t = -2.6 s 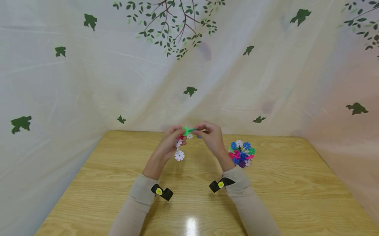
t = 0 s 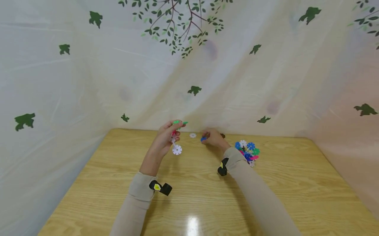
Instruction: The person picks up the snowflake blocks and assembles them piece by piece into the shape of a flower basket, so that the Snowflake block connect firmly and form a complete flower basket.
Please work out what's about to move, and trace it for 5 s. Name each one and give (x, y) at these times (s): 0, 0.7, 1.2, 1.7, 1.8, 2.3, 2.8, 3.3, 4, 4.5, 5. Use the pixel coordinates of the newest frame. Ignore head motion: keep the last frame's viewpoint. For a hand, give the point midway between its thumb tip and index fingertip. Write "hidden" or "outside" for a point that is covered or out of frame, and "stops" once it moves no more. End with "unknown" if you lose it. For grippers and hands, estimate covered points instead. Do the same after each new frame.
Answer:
curved chain of snowflake blocks: (175, 134) (178, 135) (180, 136) (182, 137) (182, 137) (183, 138) (182, 139) (178, 140) (175, 137) (176, 139) (178, 140)
blue snowflake block: (204, 139) (204, 142) (203, 127) (201, 127) (200, 127) (201, 129) (198, 129) (192, 127) (188, 124) stops
white snowflake block: (193, 135) (193, 135) (193, 135) (193, 135) (193, 135) (193, 135) (193, 135) (193, 135) (193, 135) (193, 138) (197, 143)
left hand: (183, 123) (187, 124) (188, 125) (191, 127) (192, 127) (194, 129) (194, 129) (190, 128) (185, 125) stops
right hand: (202, 139) (204, 142) (203, 125) (202, 123) (201, 124) (202, 125) (200, 125) (196, 122) (195, 135) (193, 138) (197, 143)

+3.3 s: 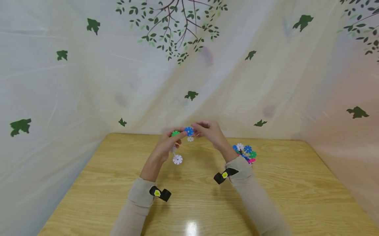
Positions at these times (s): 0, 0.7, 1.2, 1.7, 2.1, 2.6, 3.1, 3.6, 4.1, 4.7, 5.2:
curved chain of snowflake blocks: (175, 144) (171, 141) (173, 143) (174, 144) (176, 145) (179, 147) (180, 147) (180, 148) (184, 149) (177, 146) (179, 148)
blue snowflake block: (189, 131) (184, 128) (181, 127) (183, 129) (185, 131) (188, 132) (190, 133) (189, 133) (192, 134) (185, 131) (187, 133)
white snowflake block: (190, 139) (190, 139) (190, 142) (193, 146) (196, 140) (198, 133) (197, 133) (197, 133) (198, 134) (192, 130) (194, 134)
multicolored snowflake block basket: (244, 155) (244, 155) (244, 155) (244, 155) (244, 155) (244, 155) (244, 155) (244, 155) (244, 155) (244, 155) (252, 155)
left hand: (187, 132) (182, 129) (180, 128) (182, 127) (184, 129) (187, 131) (188, 131) (189, 131) (190, 132) (184, 129) (187, 132)
right hand: (193, 126) (192, 139) (191, 142) (195, 146) (196, 138) (198, 132) (197, 133) (196, 133) (196, 133) (212, 141) (219, 141)

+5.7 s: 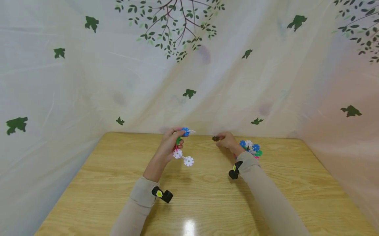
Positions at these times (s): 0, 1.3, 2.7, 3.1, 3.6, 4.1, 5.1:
curved chain of snowflake blocks: (176, 146) (178, 146) (179, 147) (178, 147) (186, 132) (188, 124) (233, 130)
blue snowflake block: (185, 132) (184, 130) (186, 130) (185, 130) (198, 120) (204, 116) (249, 127)
white snowflake block: (192, 132) (190, 130) (193, 130) (193, 132) (205, 122) (210, 120) (252, 132)
brown snowflake block: (216, 138) (202, 137) (199, 130) (198, 132) (209, 126) (215, 124) (252, 135)
left hand: (185, 130) (188, 129) (191, 130) (190, 130) (194, 136) (192, 139) (228, 144)
right hand: (215, 140) (202, 135) (200, 127) (199, 128) (210, 122) (217, 122) (255, 134)

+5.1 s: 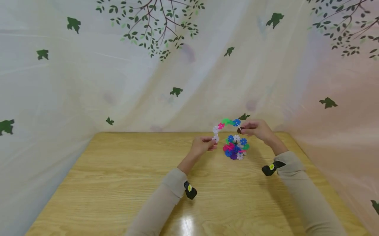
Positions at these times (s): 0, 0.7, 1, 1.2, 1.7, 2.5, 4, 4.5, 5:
curved chain of snowflake blocks: (221, 126) (233, 130) (235, 131) (234, 130) (232, 131) (232, 131) (229, 131) stops
blue snowflake block: (236, 123) (247, 129) (248, 129) (247, 129) (246, 129) (245, 129) (244, 134) stops
white snowflake block: (239, 127) (249, 133) (249, 134) (249, 134) (248, 133) (248, 134) (245, 140) stops
brown snowflake block: (240, 130) (247, 137) (248, 138) (247, 137) (246, 137) (246, 138) (243, 142) stops
left hand: (216, 140) (227, 143) (227, 143) (227, 143) (225, 142) (227, 143) (219, 141) stops
right hand: (242, 129) (249, 136) (249, 136) (249, 136) (248, 135) (248, 136) (245, 142) stops

